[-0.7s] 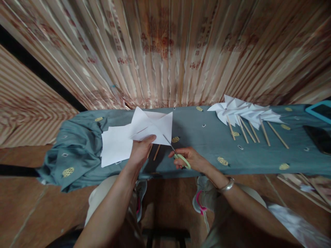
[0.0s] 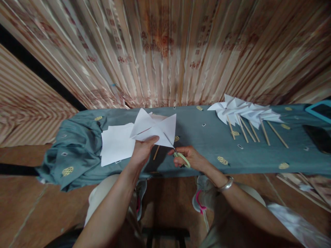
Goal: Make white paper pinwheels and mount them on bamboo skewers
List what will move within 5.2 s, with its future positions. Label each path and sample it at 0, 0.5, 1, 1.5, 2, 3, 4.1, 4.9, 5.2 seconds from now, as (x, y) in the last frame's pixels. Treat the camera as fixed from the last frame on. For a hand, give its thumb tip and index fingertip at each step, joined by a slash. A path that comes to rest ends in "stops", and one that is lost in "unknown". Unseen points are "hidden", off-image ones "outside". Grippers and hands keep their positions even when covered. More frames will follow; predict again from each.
white paper square for pinwheel: (155, 128) (157, 128) (157, 128) (160, 128) (160, 128) (162, 128) (159, 131) (175, 144) (175, 142)
green-handled scissors: (176, 153) (176, 153) (176, 152) (177, 152) (178, 152) (178, 151) (204, 139) (207, 135) (207, 135)
left hand: (161, 137)/(155, 127) (163, 138)/(158, 130) (164, 138)/(159, 129) (166, 139)/(160, 131) unknown
right hand: (171, 162)/(168, 157) (170, 163)/(168, 157) (170, 161)/(169, 156) (169, 159)/(169, 155) (169, 159)/(170, 157) (170, 157)/(171, 156) (203, 145)/(206, 137) (192, 143)/(188, 138) (180, 161)/(179, 148)

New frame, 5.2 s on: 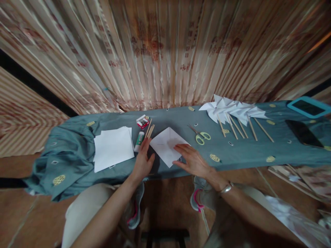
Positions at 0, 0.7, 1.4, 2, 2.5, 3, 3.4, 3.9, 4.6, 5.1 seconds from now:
green and white glue stick: (140, 140) (140, 140) (140, 140) (140, 140) (140, 140) (140, 139) (158, 146) (195, 129) (175, 136) (173, 137)
white glue stick cap: (137, 149) (137, 149) (137, 149) (137, 149) (137, 149) (133, 144) (153, 156) (166, 161) (171, 162) hidden
left hand: (154, 154)/(152, 139) (160, 164)/(168, 156) (164, 166)/(168, 154) (164, 165)/(168, 154) (159, 153)/(161, 148) (138, 144)/(138, 138) (156, 151)/(161, 151) (170, 159)/(172, 165) (172, 165)/(174, 160) (172, 165)/(174, 160)
right hand: (174, 162)/(173, 149) (172, 169)/(169, 153) (173, 168)/(171, 151) (173, 166)/(169, 150) (170, 153)/(167, 143) (158, 147)/(155, 142) (156, 143)/(154, 140) (193, 127)/(192, 130) (172, 138)/(176, 132) (171, 141)/(173, 134)

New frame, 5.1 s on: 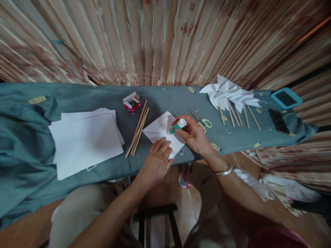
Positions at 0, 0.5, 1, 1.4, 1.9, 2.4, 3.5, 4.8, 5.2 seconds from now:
green and white glue stick: (177, 126) (175, 128) (173, 131) (172, 130) (172, 131) (171, 131) (173, 128) (175, 127) (182, 123)
left hand: (172, 158)/(174, 153) (172, 156)/(172, 151) (169, 152)/(168, 148) stops
right hand: (174, 130)/(175, 121) (174, 131)/(173, 120) (181, 131)/(170, 121) (176, 130)/(170, 121) (170, 126)/(173, 123) (175, 132)/(166, 125) (171, 124)/(178, 124) (171, 128)/(176, 123) (185, 114)/(188, 122)

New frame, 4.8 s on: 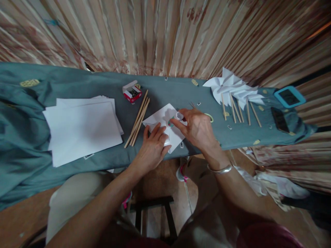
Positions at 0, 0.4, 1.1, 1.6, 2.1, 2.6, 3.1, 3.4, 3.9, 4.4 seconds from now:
green and white glue stick: (176, 118) (184, 115) (175, 125) (176, 129) (172, 136) (152, 116) (134, 115) stops
white glue stick cap: hidden hidden (156, 131) (158, 134) (160, 141) (140, 123) (129, 124) (123, 124) stops
left hand: (168, 145)/(168, 141) (168, 145)/(168, 141) (164, 135)/(161, 128) (164, 138)/(162, 130) (164, 144)/(164, 138) (148, 126)/(146, 119) (135, 125)/(133, 111) (170, 156)/(172, 144) (172, 150)/(173, 146) (168, 147)/(172, 141)
right hand: (171, 120)/(177, 115) (187, 106)/(189, 114) (183, 121)/(180, 120) (184, 131)/(182, 123) (179, 135)/(175, 132) (180, 125)/(173, 123) (175, 155)/(170, 140) (174, 153)/(171, 139) (177, 148)/(171, 145) (178, 138)/(177, 140)

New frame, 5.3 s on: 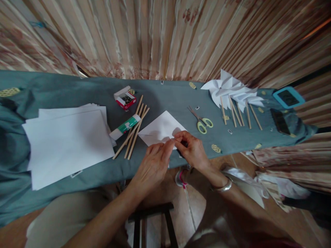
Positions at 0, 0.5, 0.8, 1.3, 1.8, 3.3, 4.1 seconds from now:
white paper square for pinwheel: (164, 132) (164, 131) (164, 131) (164, 130) (165, 133) (173, 148) (173, 147)
left hand: (167, 158)/(175, 143) (168, 157)/(175, 142) (168, 157)/(175, 141) (167, 154)/(174, 138) (163, 151)/(169, 138) (163, 135)/(167, 126) (169, 151)/(172, 153)
right hand: (174, 141)/(174, 138) (175, 140)/(174, 138) (175, 140)/(174, 139) (173, 140)/(170, 140) (172, 143)/(164, 140) (192, 155)/(184, 143) (187, 168)/(180, 168)

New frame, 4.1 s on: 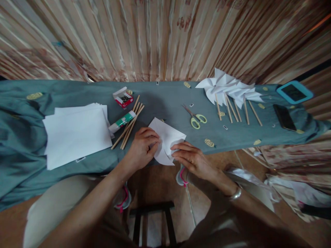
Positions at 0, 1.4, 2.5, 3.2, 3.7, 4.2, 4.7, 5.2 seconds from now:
left hand: (159, 142)/(163, 145) (156, 140)/(163, 137) (159, 139)/(162, 131) (148, 141)/(148, 132) (150, 140)/(143, 126) (152, 122)/(146, 110) (159, 139)/(165, 132) (168, 159)/(175, 154)
right hand: (176, 158)/(170, 159) (172, 150)/(170, 145) (171, 152)/(162, 145) (177, 134)/(171, 129) (176, 133)/(172, 125) (187, 147)/(180, 134) (184, 155)/(175, 148) (179, 145)/(172, 146)

